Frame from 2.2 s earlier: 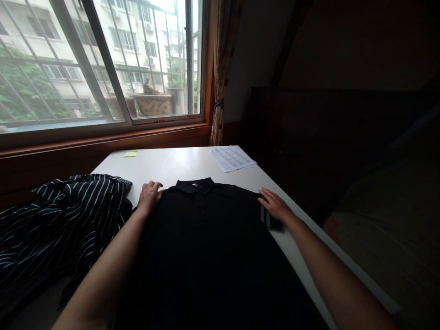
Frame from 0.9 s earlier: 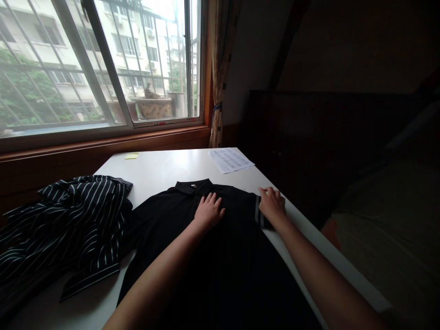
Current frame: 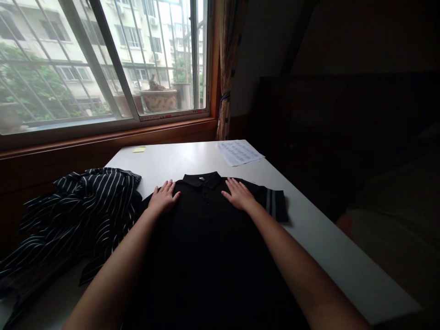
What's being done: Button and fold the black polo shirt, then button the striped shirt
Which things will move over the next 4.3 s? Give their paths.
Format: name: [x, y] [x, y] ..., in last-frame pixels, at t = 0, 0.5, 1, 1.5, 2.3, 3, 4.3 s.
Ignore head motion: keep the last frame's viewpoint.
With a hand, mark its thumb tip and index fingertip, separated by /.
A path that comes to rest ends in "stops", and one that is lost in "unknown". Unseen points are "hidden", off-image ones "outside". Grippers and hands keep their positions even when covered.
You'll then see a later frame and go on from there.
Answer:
black polo shirt: [206, 240] [205, 247] [205, 244] [207, 237] [208, 238] [210, 241] [215, 259]
left hand: [180, 193]/[176, 183] [175, 198]/[176, 197] [181, 191]/[174, 184] [178, 184]/[172, 177] unknown
right hand: [223, 192]/[226, 181] [232, 194]/[229, 188] [224, 188]/[229, 181] [223, 181]/[227, 174] [190, 232]/[189, 210] [230, 230]/[224, 210] [255, 217]/[249, 203]

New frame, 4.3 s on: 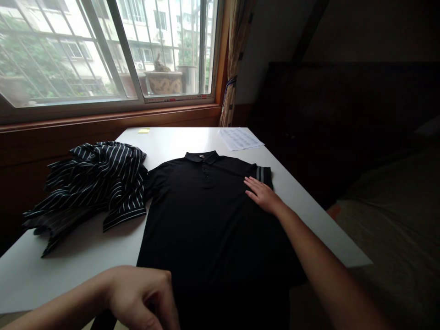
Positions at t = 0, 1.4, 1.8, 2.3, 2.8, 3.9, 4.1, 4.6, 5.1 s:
black polo shirt: [210, 225] [212, 220] [212, 220] [214, 220] [213, 220] [208, 219] [206, 216] [205, 214] [206, 211]
right hand: [248, 192]/[244, 181] [258, 185]/[260, 179] [258, 185]/[260, 179] [260, 184]/[260, 179] [261, 184]/[260, 180] [217, 175]/[221, 167] [219, 171]/[225, 163] [227, 165]/[231, 159] [227, 161]/[231, 157]

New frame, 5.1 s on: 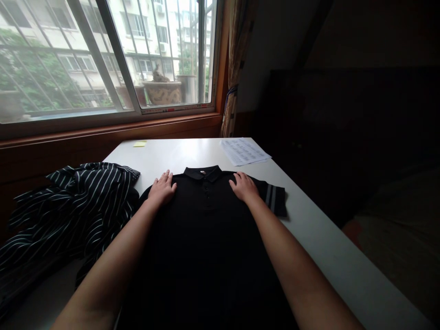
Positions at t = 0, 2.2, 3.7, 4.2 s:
black polo shirt: [208, 243] [213, 255] [209, 250] [208, 246]
left hand: [176, 183]/[174, 173] [247, 224]/[251, 208] [236, 193]/[228, 179] [245, 204]/[247, 194]

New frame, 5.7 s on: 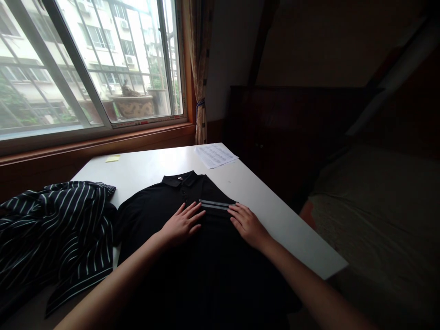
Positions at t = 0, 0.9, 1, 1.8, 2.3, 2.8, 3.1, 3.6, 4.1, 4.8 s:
black polo shirt: [195, 245] [208, 248] [213, 247] [222, 243] [221, 241] [219, 242] [220, 242] [220, 239] stops
left hand: [200, 226]/[206, 212] [181, 257]/[185, 234] [187, 256]/[191, 233] [140, 213]/[137, 207] [154, 191]/[158, 182] [166, 222]/[173, 211] [162, 228]/[166, 219] [154, 229]/[157, 227] [171, 249]/[180, 232] [155, 235]/[161, 221]
right hand: [233, 218]/[227, 211] [245, 199]/[248, 200] [249, 198]/[253, 199] [187, 219]/[186, 203] [167, 233]/[161, 223] [193, 194]/[191, 196] [177, 193]/[181, 185] [170, 188]/[169, 183] [169, 187]/[169, 180] [177, 204]/[177, 190]

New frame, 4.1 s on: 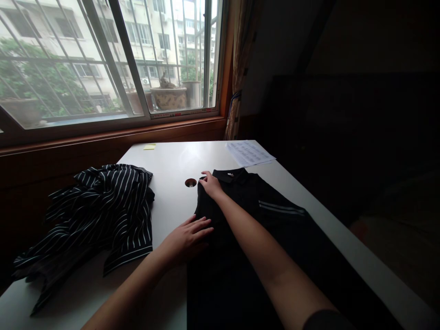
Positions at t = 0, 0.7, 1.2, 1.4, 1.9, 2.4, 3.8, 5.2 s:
left hand: [205, 245]/[215, 230] [190, 227]/[196, 214] [188, 225]/[198, 219] [189, 227]/[200, 221] [199, 244]/[207, 222] [198, 244]/[207, 225] [201, 184]/[200, 178] [190, 189]/[191, 183]
right hand: [201, 181]/[201, 174] [212, 200]/[211, 185] [220, 205]/[215, 188] [215, 196]/[209, 186] [198, 193]/[199, 182] [198, 189]/[198, 179] [353, 270]/[353, 268] [334, 238]/[338, 240]

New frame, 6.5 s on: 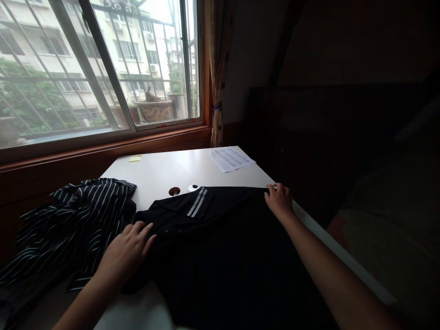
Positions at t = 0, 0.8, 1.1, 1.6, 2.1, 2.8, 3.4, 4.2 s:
black polo shirt: [227, 246] [226, 244] [222, 243] [221, 241] [220, 241] [214, 232] [212, 234] [216, 235]
left hand: [153, 238]/[157, 226] [166, 219]/[169, 207] [163, 217]/[165, 205] [161, 208]/[163, 200] [156, 200]/[155, 199] [154, 196]/[154, 197] [168, 193]/[166, 193] [184, 201]/[185, 191]
right hand: [267, 193]/[267, 189] [299, 230]/[300, 231] [293, 211]/[294, 211] [293, 217]/[293, 213] [275, 193]/[274, 189] [259, 174]/[257, 172] [246, 174]/[243, 173] [221, 189]/[221, 182]

